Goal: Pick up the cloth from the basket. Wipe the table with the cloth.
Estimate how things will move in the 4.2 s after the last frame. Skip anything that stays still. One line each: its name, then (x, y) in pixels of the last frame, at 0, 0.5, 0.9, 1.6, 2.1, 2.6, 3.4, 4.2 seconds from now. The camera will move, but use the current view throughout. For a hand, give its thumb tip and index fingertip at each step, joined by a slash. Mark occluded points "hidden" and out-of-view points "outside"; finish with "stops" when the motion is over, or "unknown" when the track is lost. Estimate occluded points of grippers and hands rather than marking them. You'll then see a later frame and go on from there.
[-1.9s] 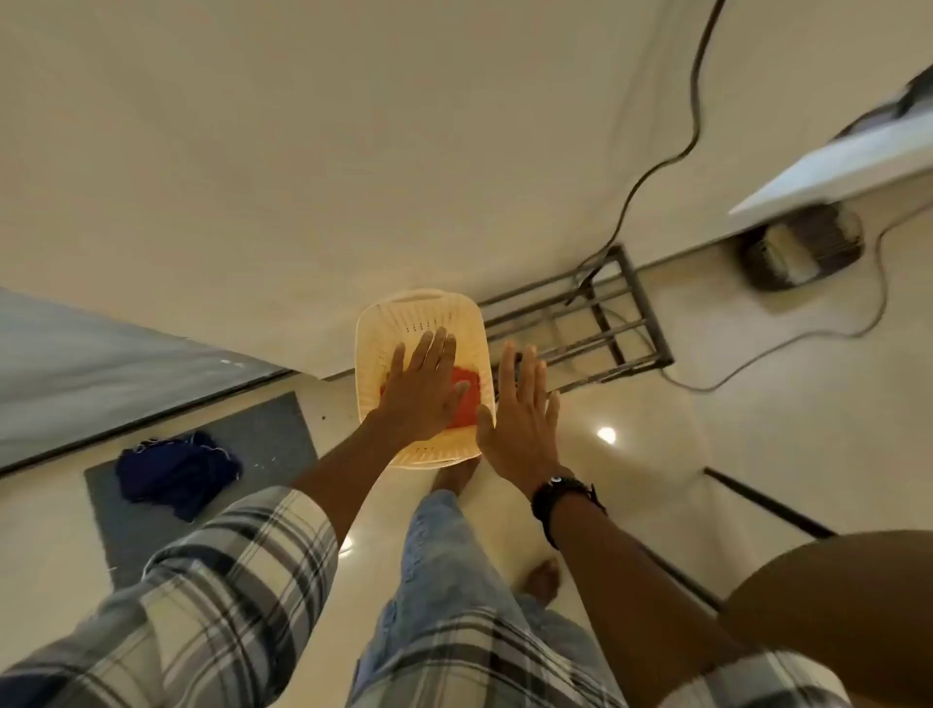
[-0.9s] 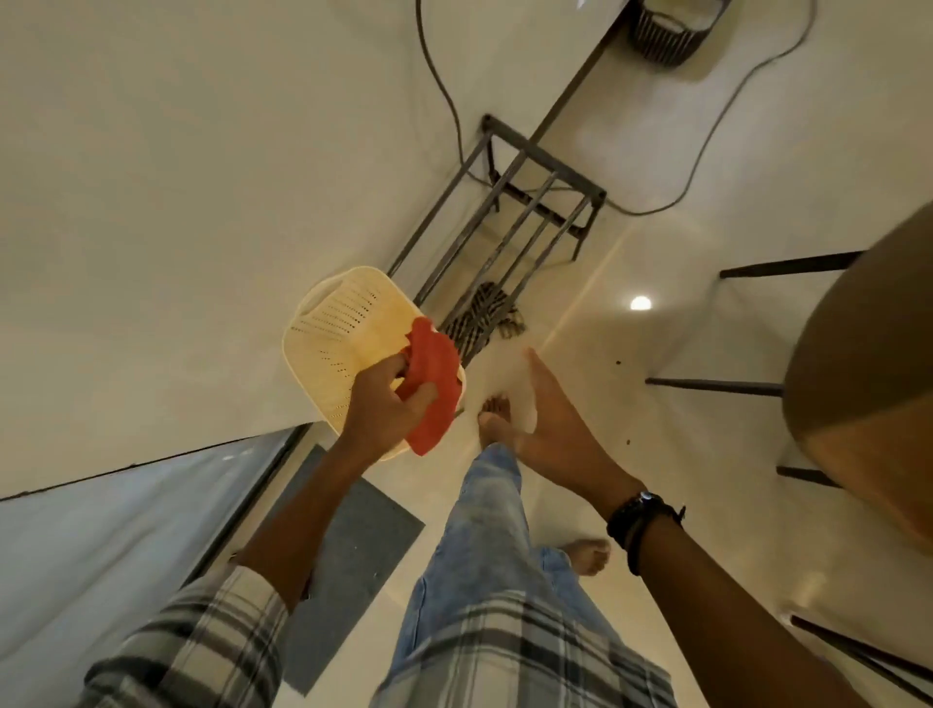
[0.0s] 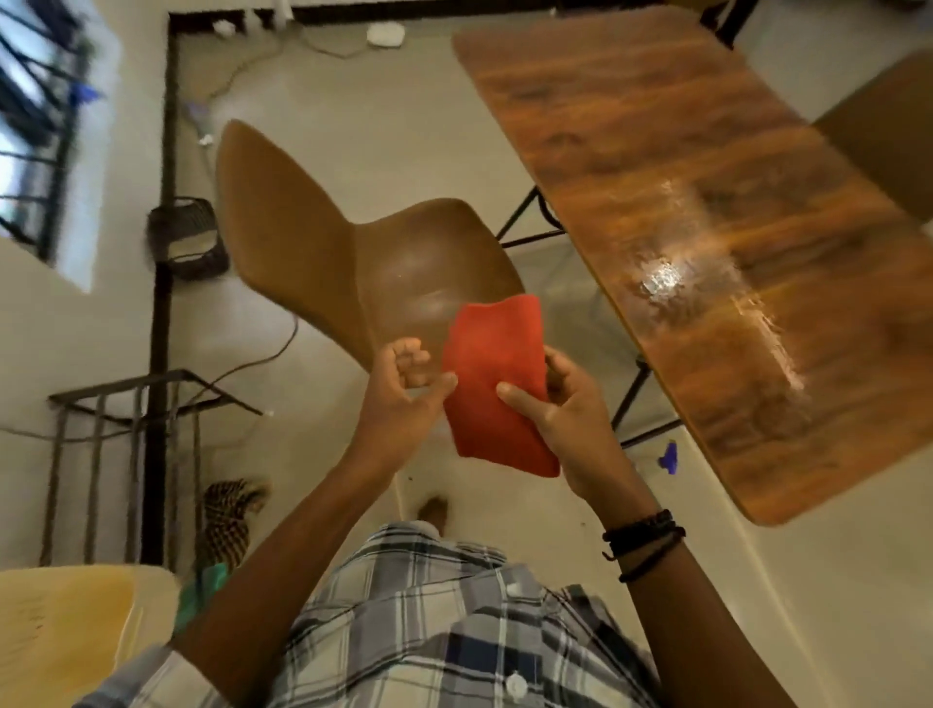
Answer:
red folded cloth: (500, 382) (613, 306) (720, 331) (813, 413) (817, 406) (852, 397) (772, 439) (770, 439)
left hand: (455, 367)/(427, 339) (612, 263)/(626, 262) (734, 307)/(751, 299) (785, 358)/(761, 359) (721, 369)/(667, 364) (731, 375)/(663, 361) (703, 375)/(658, 367) (715, 375)/(669, 373)
right hand: (497, 388)/(511, 347) (650, 357)/(660, 325) (709, 330)/(726, 340) (831, 412)/(845, 419) (767, 409)/(791, 391) (825, 393)/(834, 378) (726, 473)/(724, 435) (738, 458)/(705, 441)

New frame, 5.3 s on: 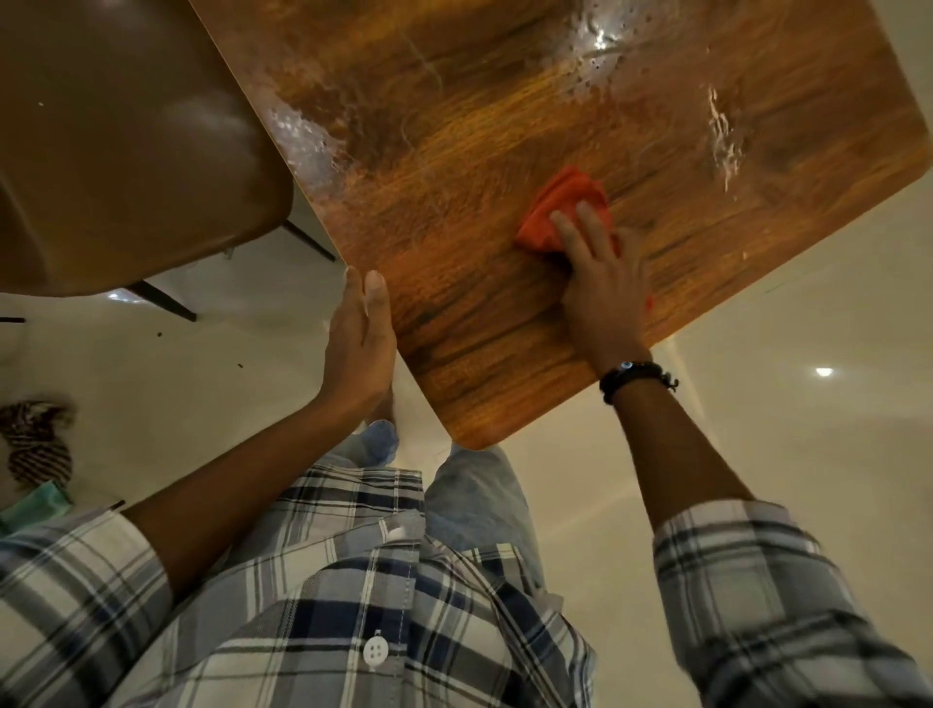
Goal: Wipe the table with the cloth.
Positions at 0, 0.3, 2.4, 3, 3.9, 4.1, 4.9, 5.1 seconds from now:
red folded cloth: (579, 234) (477, 265) (793, 111) (757, 140) (821, 175) (891, 148) (765, 152) (780, 140)
left hand: (371, 277)/(363, 255) (344, 247)/(353, 269) (656, 75)/(749, 18) (663, 69)/(746, 19) (659, 76)/(742, 25) (666, 70)/(743, 23) (642, 85)/(747, 19) (644, 95)/(743, 5)
right hand: (580, 268)/(562, 217) (470, 294)/(456, 244) (760, 107)/(802, 89) (723, 149)/(753, 114) (792, 182)/(825, 155) (878, 119)/(907, 113) (742, 148)/(772, 122) (756, 120)/(784, 103)

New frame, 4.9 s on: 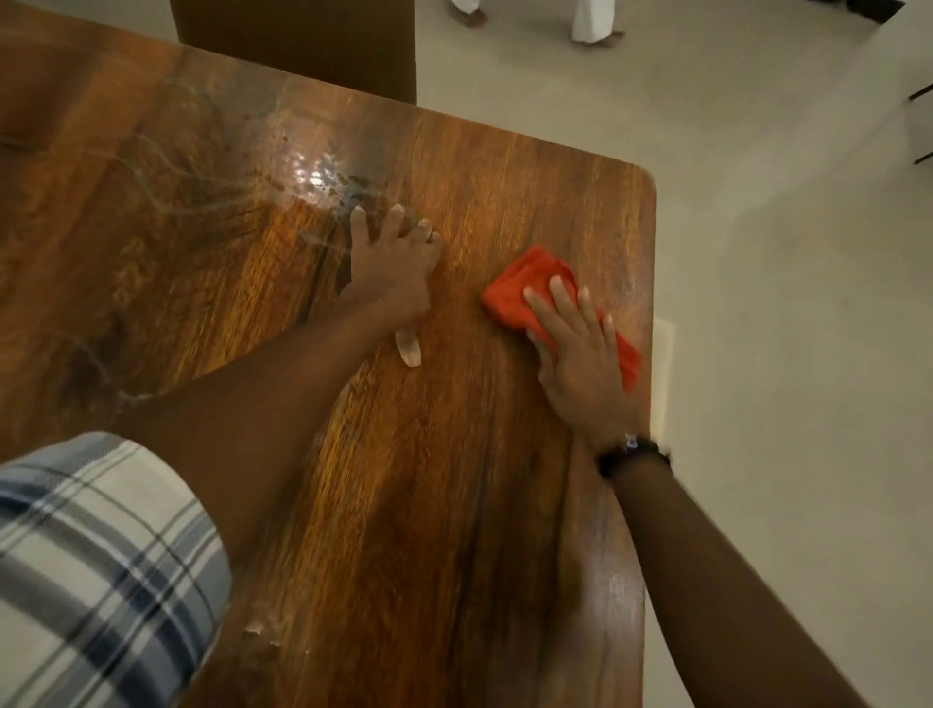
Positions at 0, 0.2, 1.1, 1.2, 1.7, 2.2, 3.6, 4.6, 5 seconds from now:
red folded cloth: (554, 312) (552, 287) (479, 492) (461, 578) (412, 546) outside outside (414, 488) (188, 583)
left hand: (410, 357)/(433, 232) (420, 366)/(424, 247) (384, 604)/(361, 478) (369, 637)/(347, 500) outside/(254, 590) outside/(258, 705) outside/(21, 671) (129, 639)/(143, 560) (25, 605)/(55, 529)
right hand: (536, 327)/(533, 285) (521, 293)/(524, 257) (452, 521)/(445, 465) (430, 629)/(420, 561) (371, 574)/(378, 511) outside/(554, 700) outside (396, 505)/(389, 454) (184, 634)/(106, 599)

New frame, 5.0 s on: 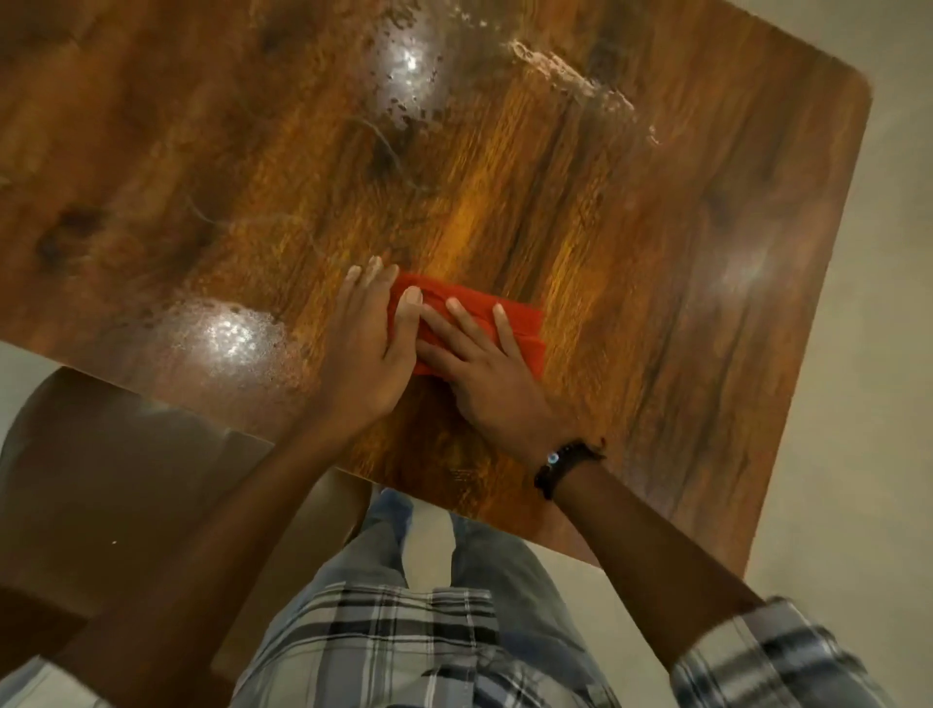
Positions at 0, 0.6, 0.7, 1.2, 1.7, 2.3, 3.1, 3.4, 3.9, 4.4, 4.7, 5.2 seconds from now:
red folded cloth: (464, 330) (570, 247) (552, 319) (604, 298) (679, 417) (670, 459) (635, 251) (686, 85) (586, 170) (580, 187) (735, 69) (624, 105)
left hand: (410, 293)/(393, 262) (453, 346)/(412, 255) (453, 346)/(413, 256) (479, 346)/(458, 291) (508, 386)/(484, 330) (512, 379)/(486, 325) (514, 262)/(483, 157) (510, 262)/(480, 161) (518, 265)/(464, 143) (521, 207)/(481, 67) (534, 188)/(506, 99) (534, 187)/(501, 103)
right hand: (451, 368)/(413, 324) (550, 276)/(537, 233) (541, 355)/(519, 311) (580, 318)/(569, 277) (670, 448)/(665, 399) (664, 498)/(656, 449) (634, 284)/(609, 241) (668, 96)/(660, 69) (608, 196)/(567, 168) (584, 220)/(544, 195) (717, 97)/(713, 62) (614, 143)/(588, 103)

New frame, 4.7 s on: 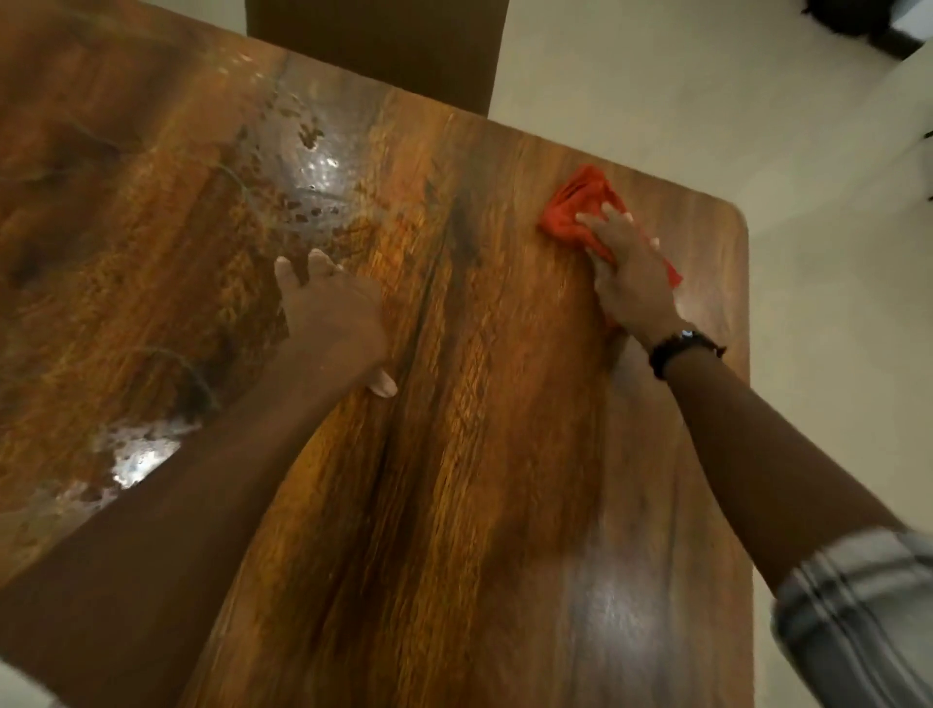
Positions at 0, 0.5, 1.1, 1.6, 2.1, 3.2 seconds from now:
red folded cloth: (605, 226) (490, 286) (450, 180) (714, 246) (642, 310) (601, 458)
left hand: (398, 396)/(355, 290) (396, 398)/(347, 297) (398, 397)/(347, 286) (398, 396)/(340, 276) (398, 395)/(345, 278) (362, 483)/(342, 454)
right hand: (593, 254)/(581, 219) (487, 326)/(448, 288) (431, 198)/(404, 170) (699, 254)/(686, 227) (644, 349)/(620, 306) (566, 474)/(557, 431)

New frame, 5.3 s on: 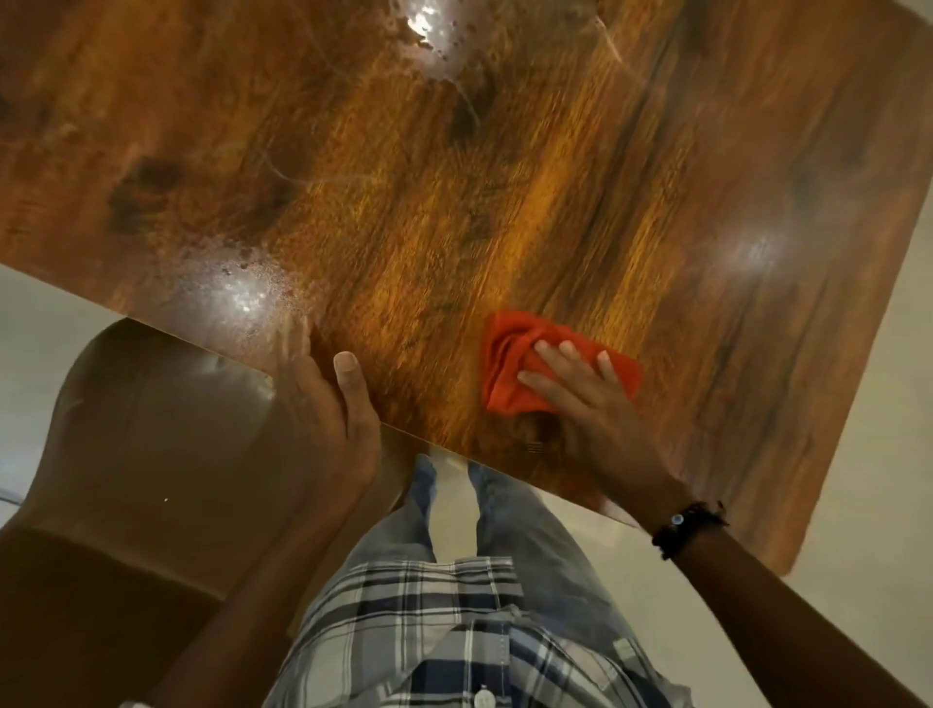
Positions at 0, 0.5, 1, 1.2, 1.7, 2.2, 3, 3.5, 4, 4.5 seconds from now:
red folded cloth: hidden hidden (609, 137) (470, 163) (661, 73) (617, 140) (660, 19) outside outside (734, 116)

